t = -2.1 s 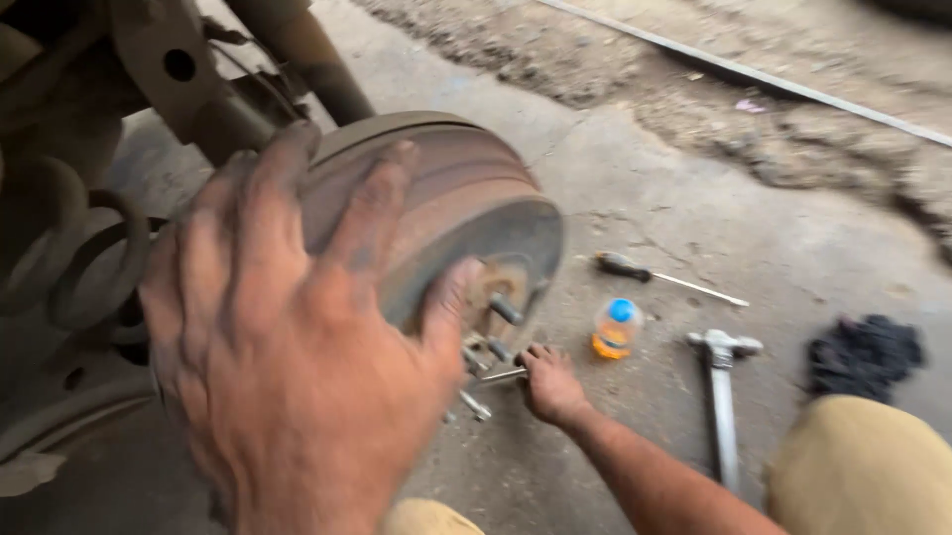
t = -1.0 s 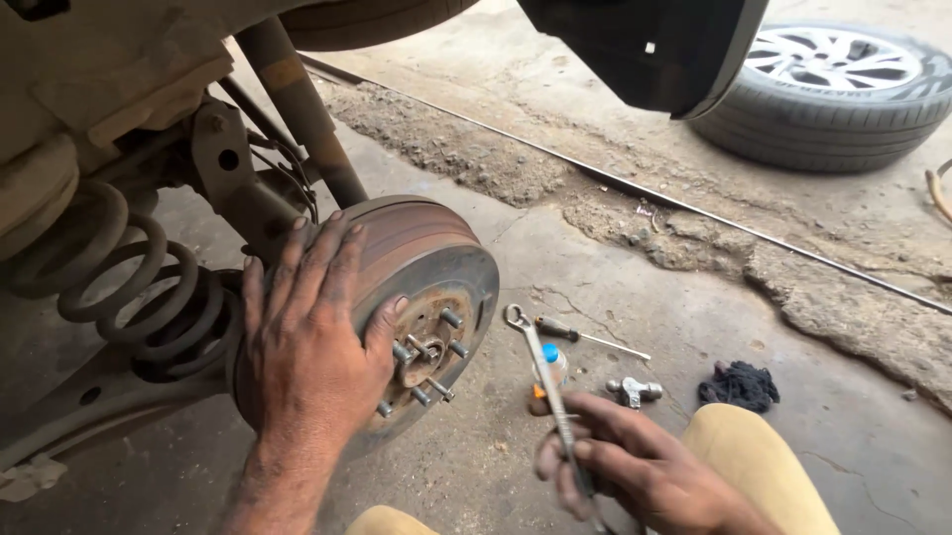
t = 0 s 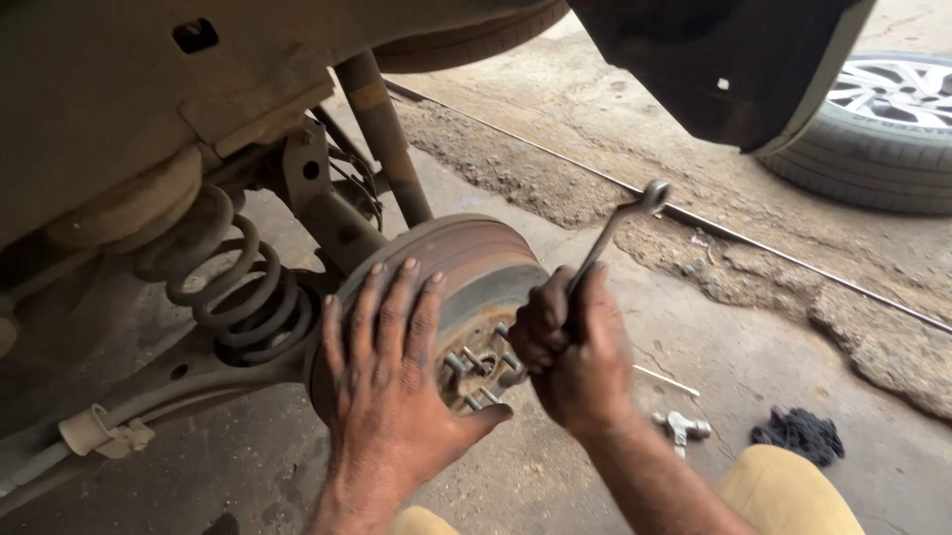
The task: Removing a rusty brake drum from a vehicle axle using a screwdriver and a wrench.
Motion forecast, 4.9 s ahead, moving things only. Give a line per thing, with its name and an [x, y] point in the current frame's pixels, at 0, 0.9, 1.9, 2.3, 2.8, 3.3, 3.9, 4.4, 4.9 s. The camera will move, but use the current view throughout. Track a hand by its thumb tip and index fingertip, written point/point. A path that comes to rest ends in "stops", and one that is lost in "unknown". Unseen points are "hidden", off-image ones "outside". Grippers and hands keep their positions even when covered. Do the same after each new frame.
silver ring wrench: [589, 265] [522, 300] [407, 500] [558, 288] [451, 458] [546, 286] [512, 435] [575, 464] [611, 487]
small silver bolt: [474, 360] [462, 359] [481, 390] [472, 378] [482, 364] [473, 373] [480, 381] [495, 361] [495, 361]
left hand: [498, 405]/[428, 276] [482, 386]/[433, 279] [422, 399]/[429, 317] [408, 377]/[414, 305] [405, 374]/[407, 310] [414, 377]/[415, 310] [428, 365]/[368, 296] [440, 294]/[361, 266] [427, 336]/[354, 279]
right hand: [605, 270]/[565, 320] [542, 214]/[582, 166] outside [613, 200]/[615, 218] outside [586, 215]/[597, 216] [528, 435]/[518, 471] [589, 480]/[603, 507] [488, 405]/[486, 423]

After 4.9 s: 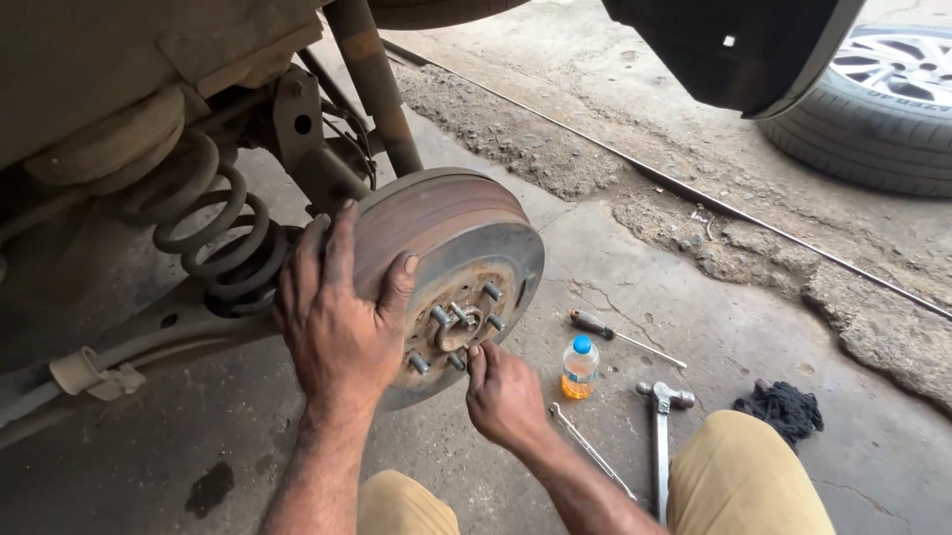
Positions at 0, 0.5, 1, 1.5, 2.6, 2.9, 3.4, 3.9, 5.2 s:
rusty brake drum: [437, 282] [437, 282] [437, 282] [441, 271] [481, 283] [474, 289] [475, 293] [477, 292] [487, 309]
small silver bolt: [472, 351] [468, 340] [503, 344] stops
left hand: [416, 258]/[349, 204] [412, 250]/[348, 200] [400, 259]/[344, 216] [373, 266]/[322, 258] [444, 297]/[348, 311] [436, 338]/[346, 340] [469, 348]/[358, 366] [469, 345]/[361, 365] [465, 348]/[366, 360]
right hand: [475, 346]/[473, 364] [470, 342]/[477, 370] [600, 210]/[587, 196] [574, 190]/[537, 205] [591, 211]/[560, 224] [593, 233]/[560, 240] [585, 253]/[538, 252] [586, 252]/[540, 248] [594, 245]/[556, 241]

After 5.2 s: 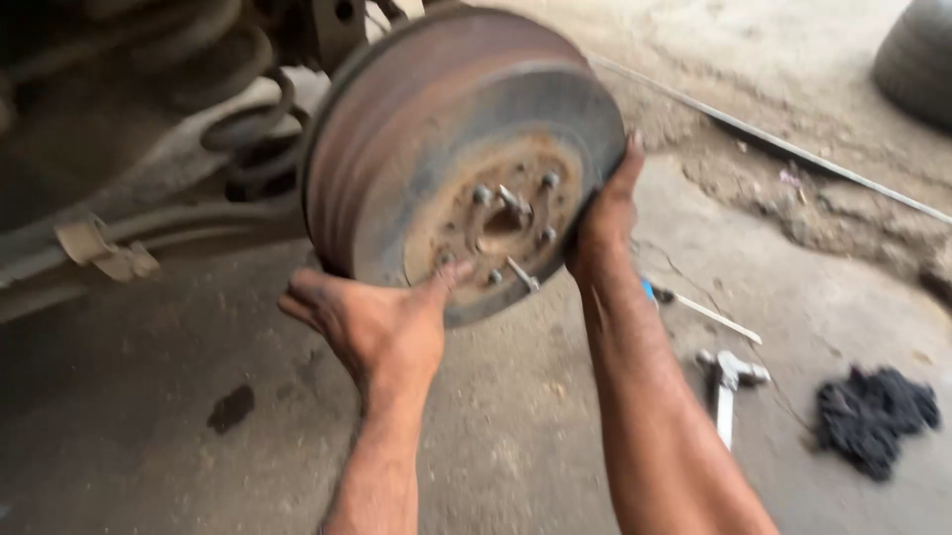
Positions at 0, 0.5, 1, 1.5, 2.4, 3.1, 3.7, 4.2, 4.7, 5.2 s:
rusty brake drum: [464, 166] [400, 174] [400, 174] [400, 174] [400, 174] [477, 206] [483, 179] [449, 196] [422, 199] [405, 198]
silver ring wrench: [626, 413] [626, 413] [622, 413] [555, 402] [656, 352] hidden hidden hidden hidden [603, 450]
small silver bolt: [522, 275] [522, 275] [522, 275] [529, 320] hidden hidden hidden hidden hidden [596, 402]
left hand: [455, 281]/[322, 290] [435, 277]/[305, 301] [494, 352]/[487, 359] [538, 323]/[507, 298] [584, 356]/[557, 346] [303, 298]/[278, 341] [390, 261]/[271, 299] [383, 262]/[279, 317] [368, 261]/[282, 309] [374, 267]/[301, 314]
right hand: [633, 161]/[583, 174] [553, 264]/[555, 294] [615, 414]/[622, 407] [565, 378]/[523, 384] [630, 334]/[631, 373] [663, 195]/[612, 200] [639, 129]/[590, 174] [621, 134]/[576, 179] [614, 141]/[572, 158] [628, 152]/[577, 164]

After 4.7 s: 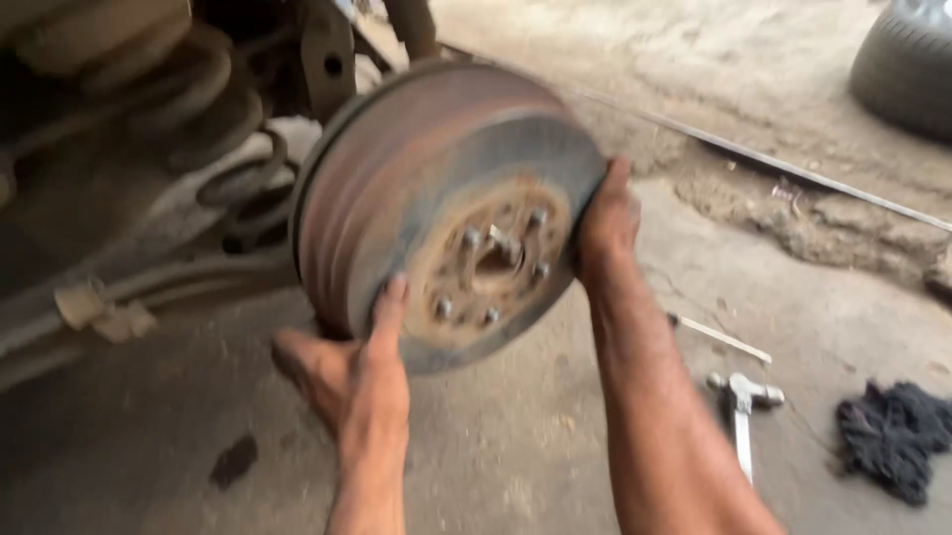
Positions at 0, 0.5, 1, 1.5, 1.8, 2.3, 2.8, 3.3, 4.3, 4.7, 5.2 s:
rusty brake drum: [449, 220] [456, 212] [430, 202] [446, 228] [464, 208] [454, 224] [468, 227] [426, 219] [453, 185] [446, 191] [443, 204]
left hand: [396, 275]/[315, 321] [401, 281]/[332, 326] [429, 300]/[315, 321] [445, 305]/[318, 331] [448, 297]/[327, 309] [466, 314]/[318, 334] [465, 323]/[335, 339] [436, 304]/[242, 226] [409, 183]/[268, 158] [304, 166]/[270, 209] [321, 178]/[283, 231]
right hand: [625, 157]/[585, 173] [639, 167]/[589, 178] [613, 171]/[573, 188] [624, 199]/[567, 224] [640, 199]/[575, 213] [636, 149]/[590, 186] [636, 164]/[595, 189] [545, 73]/[553, 92] [637, 111]/[605, 136] [629, 134]/[582, 165] [632, 142]/[589, 160]

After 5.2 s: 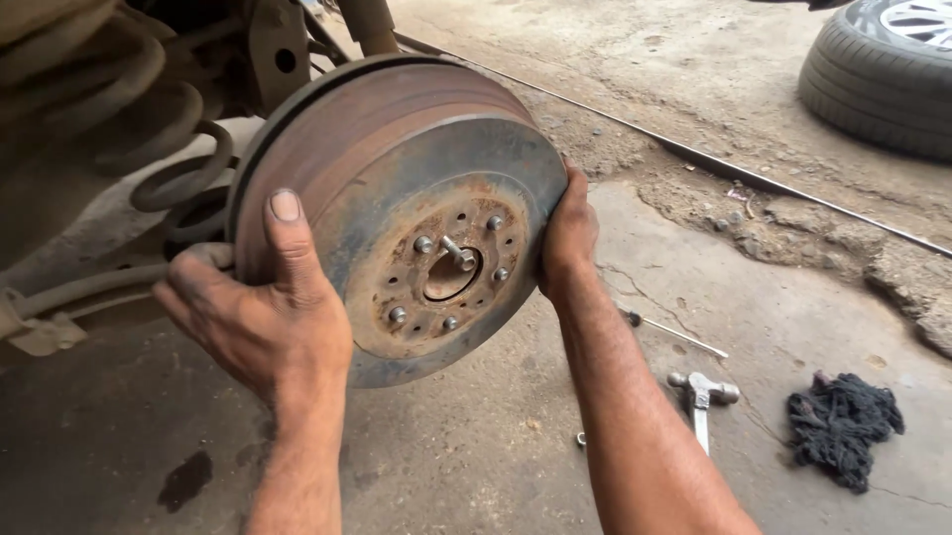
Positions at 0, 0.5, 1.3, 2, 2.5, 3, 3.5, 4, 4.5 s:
rusty brake drum: [405, 223] [407, 223] [415, 219] [415, 215] [410, 202] [422, 212] [411, 199] [409, 216] [407, 201]
left hand: [283, 206]/[245, 253] [344, 211]/[232, 239] [361, 237]/[239, 252] [362, 222]/[241, 249] [366, 236]/[253, 251] [362, 231]/[249, 256] [336, 237]/[253, 250] [325, 243]/[259, 273] [344, 245]/[265, 263]
right hand: [583, 164]/[545, 177] [581, 165]/[537, 176] [580, 157]/[535, 173] [579, 166]/[531, 179] [582, 157]/[543, 168] [595, 168]/[547, 180] [580, 171]/[521, 168] [586, 183]/[534, 190] [558, 199]/[501, 192]

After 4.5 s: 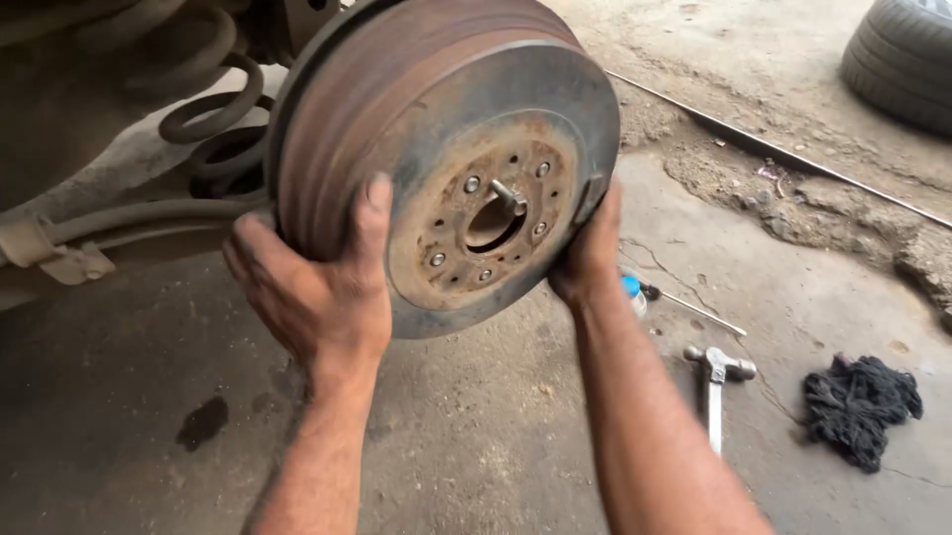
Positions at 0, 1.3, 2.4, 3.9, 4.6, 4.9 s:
rusty brake drum: [449, 163] [430, 181] [440, 177] [472, 192] [459, 199] [458, 194]
left hand: [385, 204]/[295, 222] [243, 253]/[282, 259] [316, 228]/[286, 240] [360, 77]/[221, 46] [434, 118]/[251, 91] [427, 133]/[253, 80]
right hand: [611, 171]/[545, 161] [617, 47]/[576, 94] [632, 112]/[569, 136] [662, 185]/[567, 186] [629, 179]/[554, 181] [628, 194]/[563, 193]

